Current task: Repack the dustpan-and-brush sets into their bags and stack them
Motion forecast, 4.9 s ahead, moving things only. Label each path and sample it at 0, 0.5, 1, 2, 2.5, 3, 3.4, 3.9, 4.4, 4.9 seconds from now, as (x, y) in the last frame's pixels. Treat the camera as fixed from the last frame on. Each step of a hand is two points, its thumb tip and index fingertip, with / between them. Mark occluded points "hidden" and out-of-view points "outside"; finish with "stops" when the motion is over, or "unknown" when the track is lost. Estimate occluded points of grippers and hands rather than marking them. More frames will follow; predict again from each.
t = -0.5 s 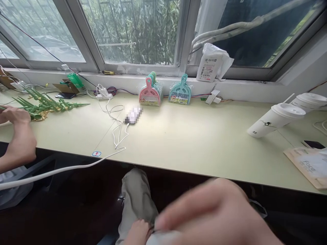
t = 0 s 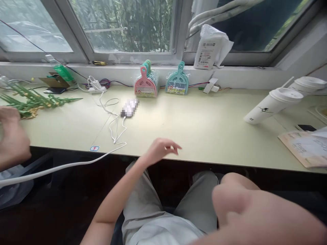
teal dustpan: (177, 82) (177, 82) (175, 82) (172, 111) (181, 107) (189, 107) (192, 106) (178, 111) (179, 117) (184, 125)
teal brush with blue bristles: (177, 81) (177, 81) (175, 81) (171, 111) (179, 107) (188, 106) (190, 105) (177, 110) (177, 116) (182, 121)
clear plastic bag: (177, 83) (177, 83) (175, 83) (173, 113) (177, 108) (148, 96) (149, 106) stops
colorful paper label: (176, 90) (176, 90) (174, 89) (177, 118) (187, 110) (195, 109) (197, 109) (184, 113) (232, 114) (232, 114)
left hand: (177, 149)/(179, 149) (155, 103)/(156, 108) (152, 103)/(151, 110) (167, 110)/(164, 106) (172, 111)/(176, 112) (139, 102)/(139, 100) (159, 105)/(163, 108) (172, 110)/(170, 110) (170, 108)/(170, 113) (179, 111)/(180, 116)

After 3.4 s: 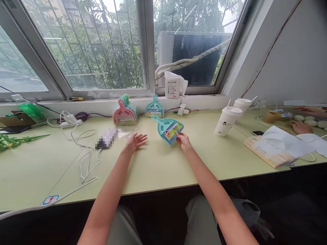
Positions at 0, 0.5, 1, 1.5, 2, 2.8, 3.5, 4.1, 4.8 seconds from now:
teal dustpan: (169, 129) (157, 136) (158, 141) (164, 148) (167, 145) (152, 145) (155, 142) stops
teal brush with blue bristles: (168, 128) (156, 135) (157, 140) (163, 145) (163, 142) (186, 142) stops
colorful paper label: (174, 131) (162, 137) (202, 132) stops
left hand: (139, 132)/(144, 134) (152, 135)/(151, 135) (149, 133)/(151, 139) (157, 135)/(160, 140) (157, 135)/(160, 133) (146, 137)/(147, 134) (146, 139)/(148, 139) (145, 138)/(147, 139) (145, 138)/(146, 137)
right hand: (175, 134)/(178, 133) (162, 138)/(164, 136) (177, 130)/(173, 136) (167, 133)/(166, 140) (165, 132)/(165, 139) (156, 139)/(152, 136) (147, 146)/(142, 142) (145, 147)/(141, 141) (144, 150)/(140, 148)

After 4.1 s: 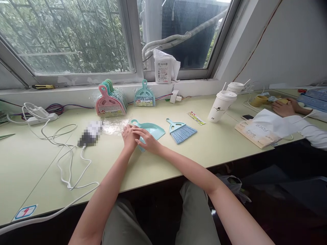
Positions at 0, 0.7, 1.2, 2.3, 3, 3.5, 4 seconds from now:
right hand: (136, 140)/(131, 134) (135, 143)/(130, 142) (136, 141)/(131, 141) (139, 137)/(134, 140) (143, 143)/(130, 143) (138, 194)/(110, 200) (128, 218)/(102, 223)

